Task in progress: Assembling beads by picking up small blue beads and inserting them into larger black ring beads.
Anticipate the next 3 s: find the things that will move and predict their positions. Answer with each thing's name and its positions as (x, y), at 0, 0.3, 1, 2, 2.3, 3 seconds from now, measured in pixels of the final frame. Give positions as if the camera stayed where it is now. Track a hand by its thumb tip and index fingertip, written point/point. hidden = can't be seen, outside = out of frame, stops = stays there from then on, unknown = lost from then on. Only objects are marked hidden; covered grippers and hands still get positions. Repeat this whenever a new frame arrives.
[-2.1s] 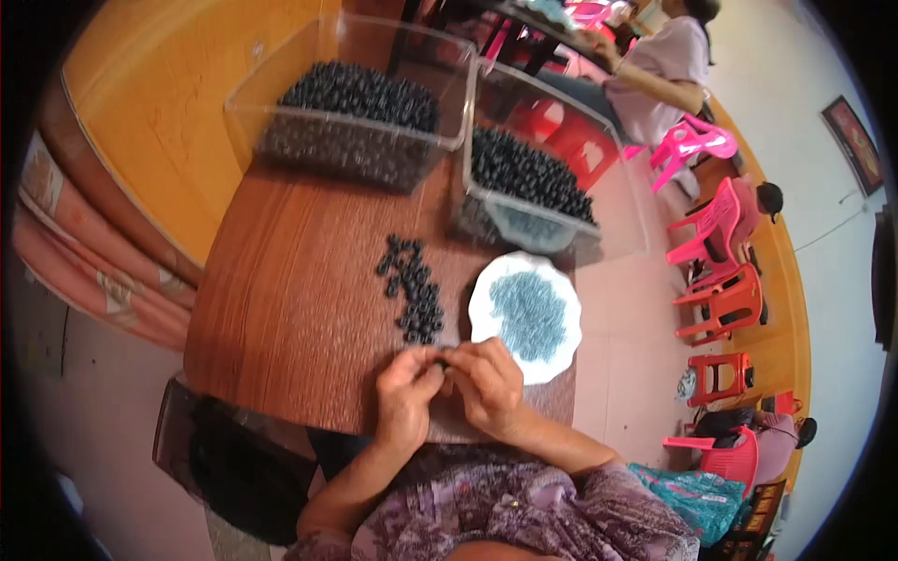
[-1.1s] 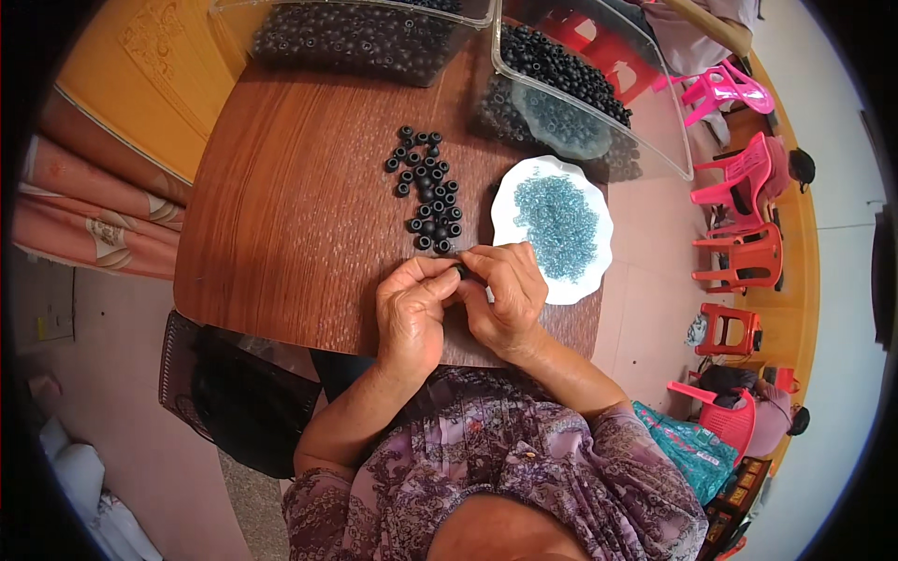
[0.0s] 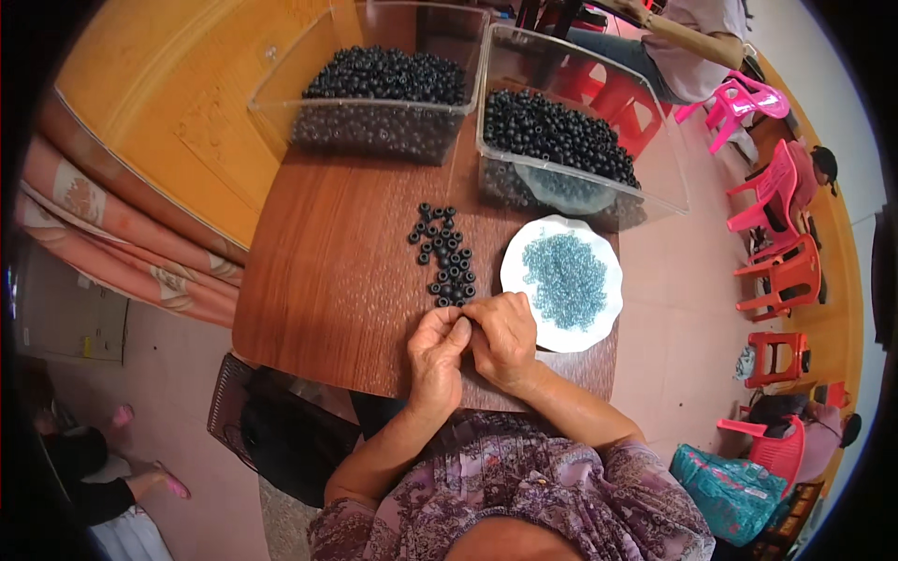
black ring bead: (450, 316) (442, 315) (390, 272) hidden hidden hidden
left hand: (459, 318)/(465, 310) (437, 318)/(439, 310) (382, 270)/(387, 263) (778, 425)/(770, 423) (718, 412)/(718, 386) (417, 302)/(420, 284)
right hand: (477, 323)/(472, 309) (464, 330)/(475, 290) (452, 347)/(446, 334) (468, 344)/(459, 325) (466, 348)/(458, 332) (455, 387)/(439, 373)

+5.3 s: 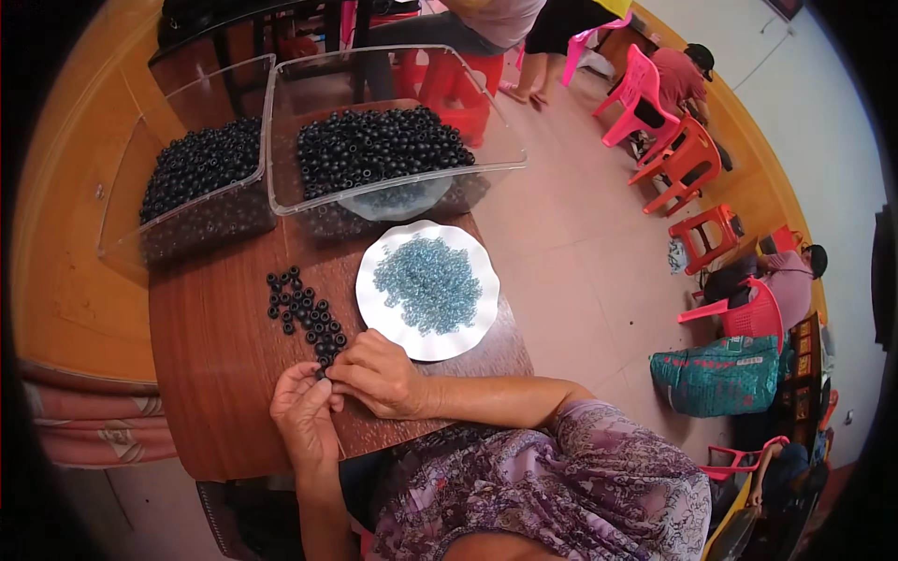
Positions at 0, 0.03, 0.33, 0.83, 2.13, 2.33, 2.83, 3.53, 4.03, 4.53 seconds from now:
black ring bead: (320, 373) (319, 373) (326, 378) (334, 381) (309, 391) (311, 391) (332, 391) (328, 377) (328, 364) (336, 373)
small blue bead: hidden hidden hidden hidden hidden hidden (342, 389) hidden hidden (364, 368)
left hand: (321, 379)/(311, 364) (319, 379)/(310, 364) (318, 381)/(317, 373) (329, 385)/(330, 369) (305, 396)/(308, 378) (306, 395)/(309, 380) (332, 394)/(334, 379) (323, 384)/(333, 371) (324, 369)/(337, 354) (332, 379)/(339, 359)
right hand: (341, 390)/(334, 369) (341, 391)/(334, 370) (345, 387)/(340, 373) (352, 374)/(344, 365) (367, 357)/(358, 346) (367, 354)/(365, 349) (355, 391)/(351, 383) (372, 386)/(350, 360) (359, 390)/(343, 376) (375, 371)/(365, 360)

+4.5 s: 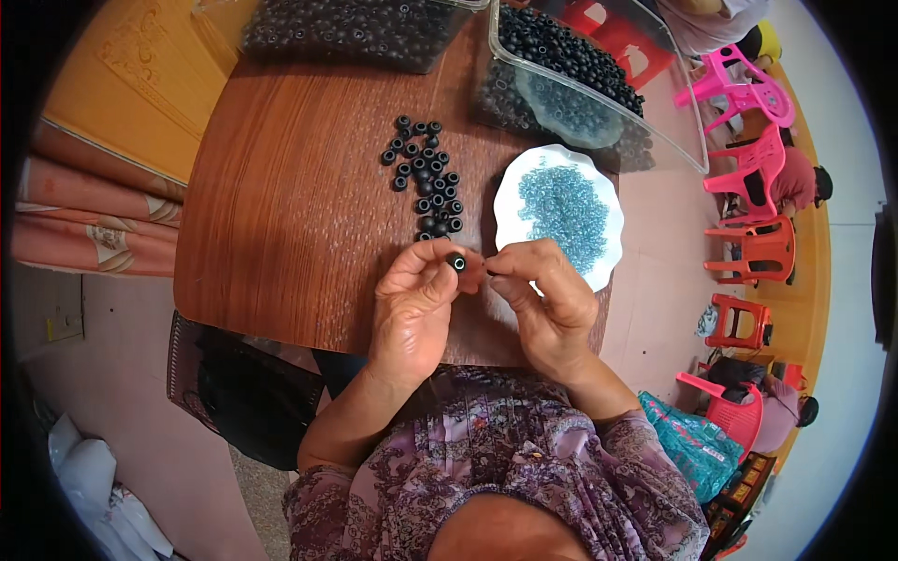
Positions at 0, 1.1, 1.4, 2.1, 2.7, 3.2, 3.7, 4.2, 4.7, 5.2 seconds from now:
black ring bead: (456, 262) (477, 278) (479, 276) (483, 278) (489, 274) (492, 273) stops
left hand: (442, 266)/(457, 246) (478, 287)/(475, 268) (478, 279)/(478, 265) (482, 282)/(482, 268) (472, 272)/(479, 267) (469, 276)/(480, 271) (480, 277)/(487, 269) stops
right hand: (496, 280)/(499, 264) (490, 285)/(494, 276) (495, 281)/(503, 271) (500, 280)/(507, 266) (499, 285)/(512, 258) (507, 277)/(511, 262) (509, 277)/(517, 265) (501, 289)/(508, 260) stops

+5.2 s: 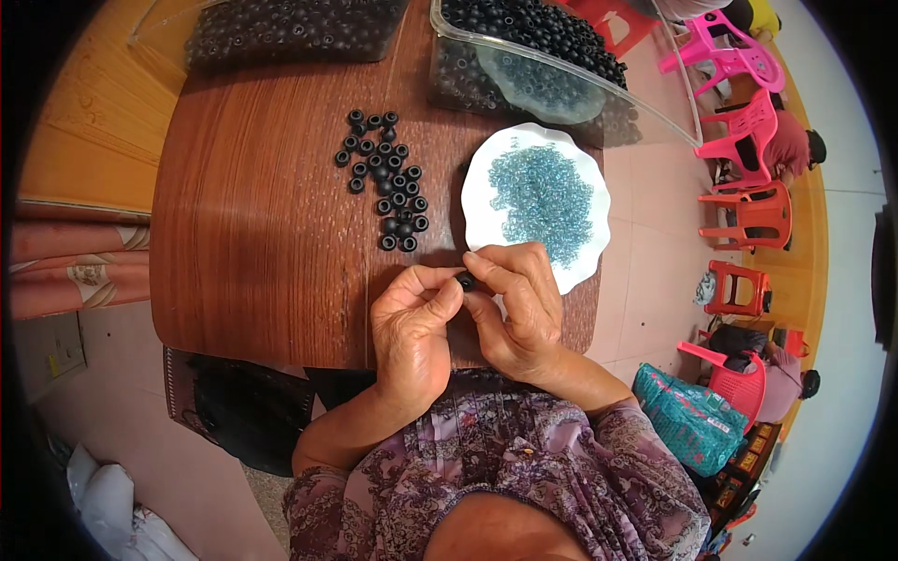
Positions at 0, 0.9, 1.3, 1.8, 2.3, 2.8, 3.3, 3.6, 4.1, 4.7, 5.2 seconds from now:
black ring bead: (464, 282) (456, 276) (373, 191) hidden hidden hidden hidden hidden hidden hidden hidden
black ring bead: (356, 185) (356, 185) (356, 185) (356, 185) (360, 189) (357, 178) (354, 214) (400, 250) (453, 256) (471, 249) (478, 254)
small blue bead: hidden hidden hidden hidden hidden hidden hidden hidden hidden (517, 223) (489, 255)
left hand: (449, 279)/(455, 275) (442, 280)/(445, 274) (368, 206)/(361, 180) (307, 26)/(313, 2) (365, 201)/(357, 189) (358, 190)/(353, 180) (345, 208)/(352, 201) (380, 237)/(399, 231) (448, 259)/(454, 240) (463, 250)/(468, 232) (475, 265)/(474, 234)
right hand: (470, 289)/(477, 255) (462, 284)/(465, 258) (493, 285)/(503, 248) (527, 270)/(530, 255) (516, 279)/(523, 265) (520, 272)/(528, 259) (522, 193)/(514, 171) (551, 189)/(547, 176) (515, 154)/(513, 146) (525, 232)/(527, 220) (497, 265)/(500, 251)

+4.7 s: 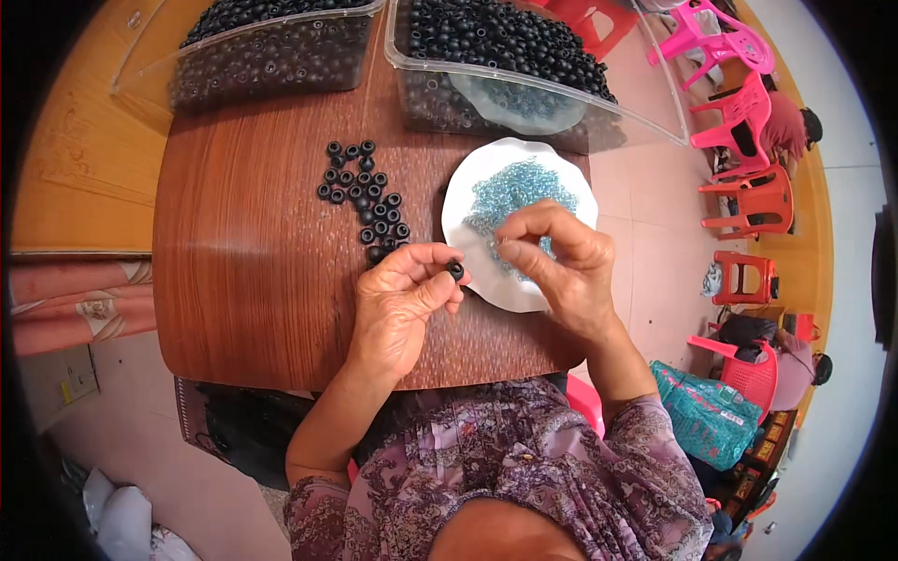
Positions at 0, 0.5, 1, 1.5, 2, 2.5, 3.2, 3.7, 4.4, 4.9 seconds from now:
black ring bead: (455, 271) (461, 276) (461, 270) (460, 263) (477, 286) (481, 288) (468, 258) (466, 244) (449, 267) (446, 271)
small blue bead: (498, 243) (471, 278) hidden hidden hidden hidden hidden hidden hidden hidden
small dark bead: hidden hidden hidden hidden hidden hidden hidden (485, 239) (463, 265) (458, 270)
left hand: (446, 274)/(451, 254) (459, 287)/(456, 257) (455, 275)/(458, 257) (454, 266)/(456, 247) (469, 287)/(477, 277) (475, 287)/(483, 280) (460, 261)/(467, 250) (460, 245)/(469, 229) (443, 272)/(449, 252) (442, 277)/(440, 255)
right hand: (507, 251)/(507, 239) (480, 286)/(481, 273) (482, 290)/(474, 264) (501, 285)/(500, 242) (534, 33)/(525, 21) (447, 28)/(439, 22) (548, 23)/(547, 31) (497, 230)/(481, 227) (468, 276)/(466, 257) (464, 276)/(468, 269)

